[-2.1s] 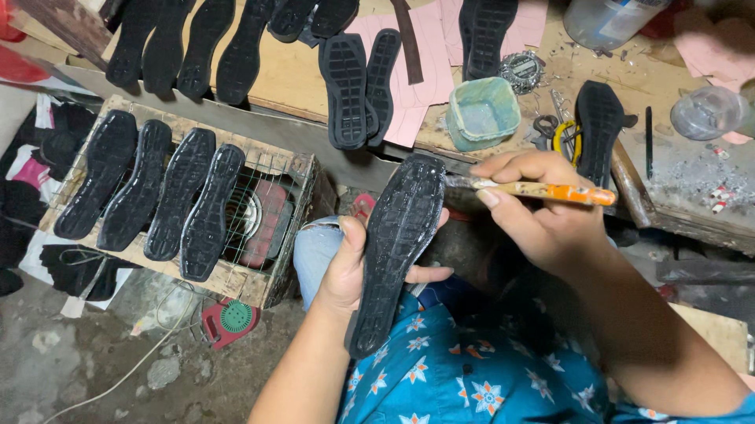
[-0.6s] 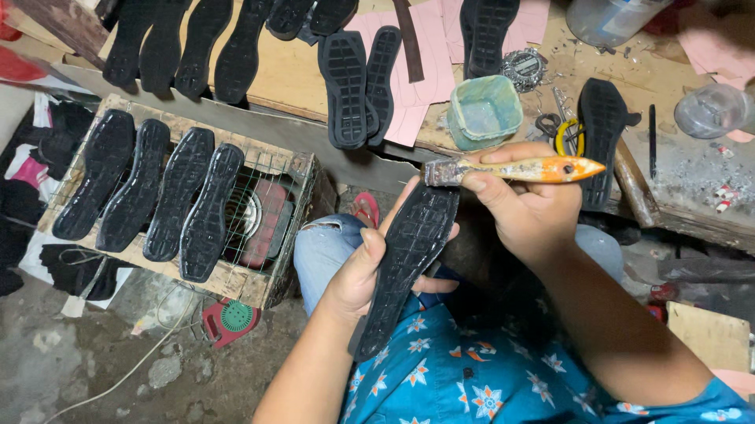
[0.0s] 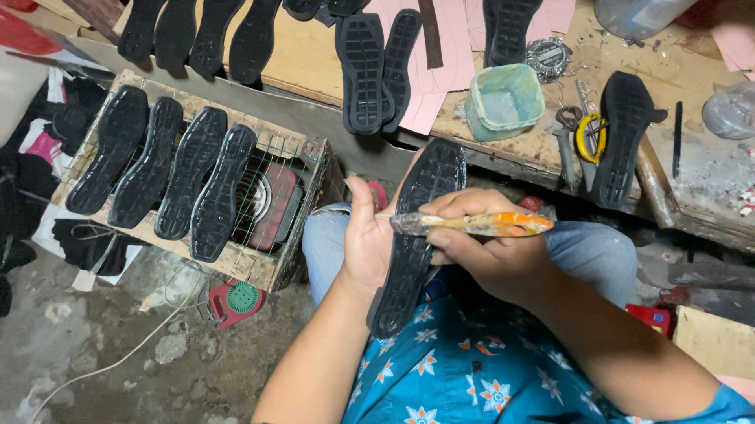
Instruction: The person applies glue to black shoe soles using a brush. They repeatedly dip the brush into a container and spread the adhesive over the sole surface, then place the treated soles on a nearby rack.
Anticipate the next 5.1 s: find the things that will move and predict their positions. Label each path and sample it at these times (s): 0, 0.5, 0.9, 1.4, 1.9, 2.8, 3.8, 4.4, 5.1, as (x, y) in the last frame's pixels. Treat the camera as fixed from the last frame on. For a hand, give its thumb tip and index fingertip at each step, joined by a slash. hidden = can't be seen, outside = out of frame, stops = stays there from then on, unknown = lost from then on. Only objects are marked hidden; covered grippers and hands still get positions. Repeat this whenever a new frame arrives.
orange-tipped glue brush: (472, 224) (467, 231) (462, 259) (450, 295) (462, 314) (459, 215) (478, 214) (507, 126) outside
black shoe sole: (415, 236) (423, 213) (414, 185) (404, 169) (378, 165) (376, 192) (371, 188) (406, 88) outside
left hand: (347, 178)/(431, 159) (353, 156)/(447, 145) (334, 131)/(433, 108) (328, 121)/(409, 95) (302, 119)/(381, 84) (301, 151)/(366, 113) (281, 191)/(303, 157) (330, 158)/(325, 149) (326, 189)/(312, 177)
right hand: (442, 236)/(450, 213) (438, 238)/(443, 222) (433, 267)/(434, 248) (434, 279)/(426, 268) (433, 304)/(427, 299) (449, 228)/(431, 209) (440, 245)/(442, 187) (490, 95)/(468, 93) outside

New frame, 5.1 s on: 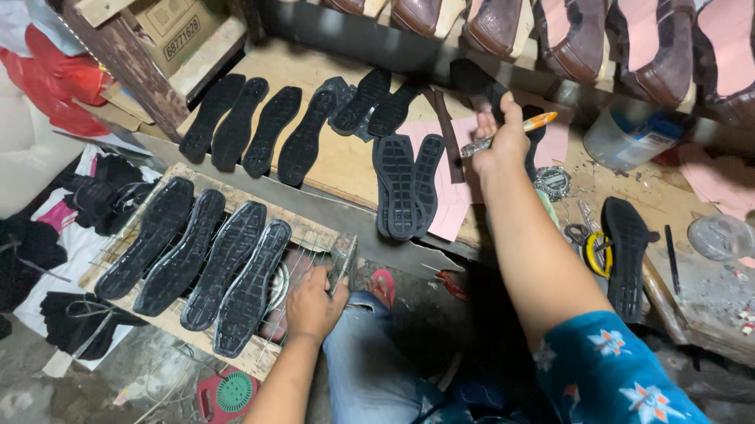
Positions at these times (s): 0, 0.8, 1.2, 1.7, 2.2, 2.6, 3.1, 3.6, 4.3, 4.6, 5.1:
orange-tipped glue brush: (507, 134) (446, 113) (438, 123) (557, 241) (604, 259) (654, 273) (554, 264) (503, 197) (547, 212) (578, 265) (586, 320)
black shoe sole: (481, 85) (433, 109) (434, 107) (431, 117) stops
black shoe sole: (625, 257) (625, 257) (625, 257) (625, 257) (608, 242) (604, 244) (427, 369) (398, 375) (422, 364) (445, 373) (452, 381)
left hand: (345, 281)/(332, 268) (343, 282)/(331, 274) (343, 280)/(331, 272) (329, 273)/(318, 266) (329, 260)/(318, 255) (381, 293)/(379, 283) (390, 320)/(442, 307) (364, 343)/(404, 318) (382, 359)/(415, 286) (401, 377)/(438, 295) (411, 387)/(448, 301)
right hand: (511, 83)/(501, 94) (410, 118)/(450, 123) (413, 128)/(436, 127) (532, 241)/(526, 225) (586, 257)/(617, 253) (605, 271)/(613, 256) (540, 263)/(522, 245) (493, 210)/(495, 194) (541, 220)/(537, 209) (555, 270)/(551, 257) (545, 321)/(551, 309)

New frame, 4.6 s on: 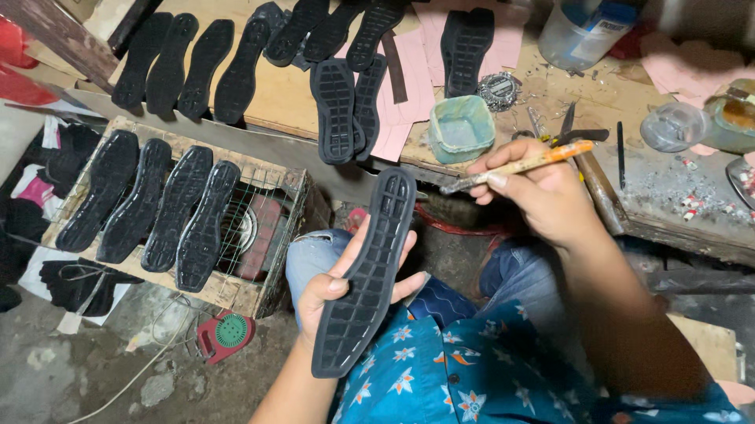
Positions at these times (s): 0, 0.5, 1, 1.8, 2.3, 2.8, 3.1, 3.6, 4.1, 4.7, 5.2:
orange-tipped glue brush: (517, 167) (510, 215) (488, 237) (486, 270) (491, 279) (499, 273) (479, 283) (483, 276) (466, 299) (473, 298) (474, 300)
black shoe sole: (368, 274) (373, 280) (374, 269) (380, 249) (378, 241) (380, 212) (381, 204) (382, 187) (379, 178) (391, 181) (408, 192)
left hand: (337, 286)/(379, 213) (345, 293)/(389, 217) (344, 281)/(385, 206) (345, 258)/(395, 181) (346, 233)/(392, 179) (344, 231)/(388, 154) (345, 225)/(383, 143) (346, 212)/(380, 130) (343, 199)/(366, 115) (358, 186)/(386, 117) (375, 188)/(411, 130)
right hand: (495, 176)/(492, 163) (475, 222)/(478, 208) (462, 250)/(456, 236) (454, 282)/(451, 265) (459, 288)/(456, 267) (460, 274)/(459, 256) (455, 287)/(448, 269) (454, 283)/(450, 259) (446, 310)/(438, 283) (451, 307)/(442, 286) (460, 307)/(446, 289)

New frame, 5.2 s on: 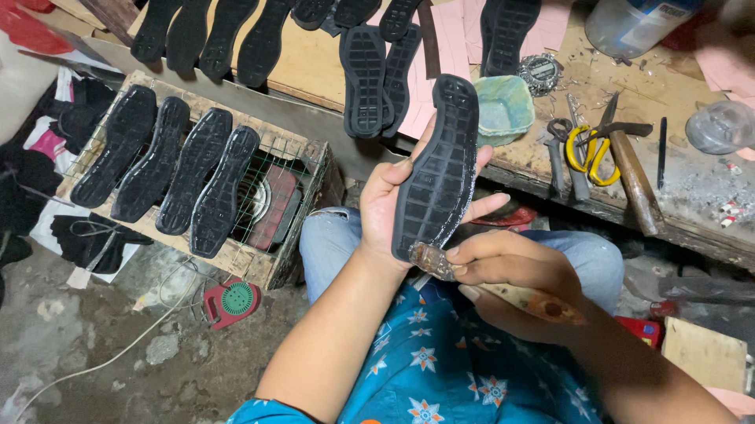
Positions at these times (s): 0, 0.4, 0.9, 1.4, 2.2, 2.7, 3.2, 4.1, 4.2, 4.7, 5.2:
orange-tipped glue brush: (495, 290) (492, 282) (505, 97) (508, 98) (538, 168) (487, 241) (479, 288) (520, 109) (518, 108) (586, 101) (514, 185)
black shoe sole: (440, 172) (429, 173) (386, 213) (384, 212) (398, 190) (411, 173) (413, 178) (397, 210) (394, 209) (397, 208) (425, 196)
left hand: (403, 166)/(445, 108) (393, 170)/(428, 106) (346, 216)/(385, 151) (346, 212)/(380, 151) (354, 173)/(382, 127) (378, 160)/(385, 115) (379, 157)/(396, 115) (363, 192)/(385, 146) (358, 193)/(379, 147) (339, 196)/(384, 148) (353, 189)/(402, 139)
right hand: (478, 295)/(467, 277) (486, 290)/(479, 267) (485, 106)/(502, 80) (481, 104)/(493, 79) (524, 164)/(519, 156) (455, 246)/(456, 235) (453, 301)/(453, 278) (503, 119)/(513, 104) (498, 122)/(509, 109) (568, 89)/(570, 94) (490, 188)/(494, 174)

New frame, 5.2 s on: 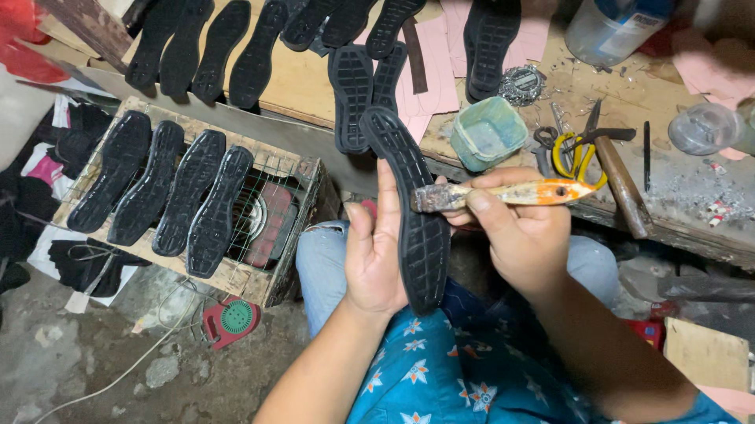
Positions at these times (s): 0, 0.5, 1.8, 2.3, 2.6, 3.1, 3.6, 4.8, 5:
orange-tipped glue brush: (503, 194) (480, 263) (495, 255) (587, 202) (506, 247) (464, 260) (503, 201) (489, 257) (507, 205)
black shoe sole: (416, 208) (408, 206) (426, 226) (379, 271) (372, 277) (375, 274) (376, 276) (364, 270) (367, 272)
left hand: (345, 205)/(392, 153) (335, 206)/(380, 156) (347, 216)/(415, 175) (301, 221)/(408, 190) (336, 215)/(411, 190) (358, 213)/(409, 185) (374, 224)/(411, 193) (343, 217)/(395, 186) (340, 218)/(400, 188)
right hand: (480, 198)/(483, 184) (454, 268)/(459, 258) (464, 258)/(471, 242) (569, 216)/(572, 190) (480, 248)/(482, 230) (439, 261)/(437, 240) (475, 196)/(478, 181) (458, 259)/(460, 241) (476, 204)/(483, 193)

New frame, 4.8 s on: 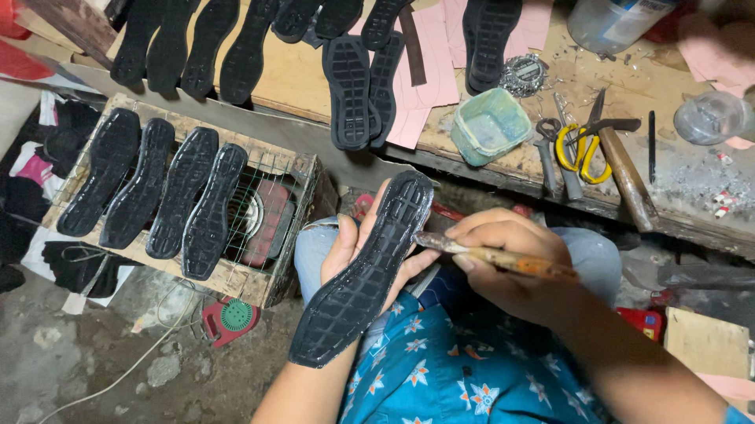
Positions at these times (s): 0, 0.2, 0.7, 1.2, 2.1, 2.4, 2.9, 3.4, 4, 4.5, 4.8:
orange-tipped glue brush: (493, 256) (511, 202) (526, 105) (505, 110) (445, 269) (449, 296) (555, 146) (503, 111) (560, 155) (532, 209) (489, 266)
black shoe sole: (365, 270) (368, 272) (364, 268) (367, 251) (393, 230) (397, 206) (377, 217) (371, 225) (390, 236) (396, 247) (396, 249)
left hand: (342, 216)/(394, 183) (338, 218)/(400, 185) (327, 216)/(381, 190) (307, 219)/(370, 183) (327, 200)/(398, 166) (327, 181)/(389, 141) (309, 192)/(362, 147) (307, 205)/(368, 161) (316, 229)/(396, 184) (328, 243)/(405, 191) (335, 239)/(402, 191)
right hand: (461, 258)/(463, 239) (479, 201)/(486, 190) (503, 110)/(516, 102) (478, 109)/(496, 91) (430, 279)/(425, 267) (429, 307)/(428, 284) (518, 145)/(527, 137) (486, 123)/(496, 116) (531, 163)/(535, 152) (495, 209)/(505, 192) (465, 278)/(464, 260)

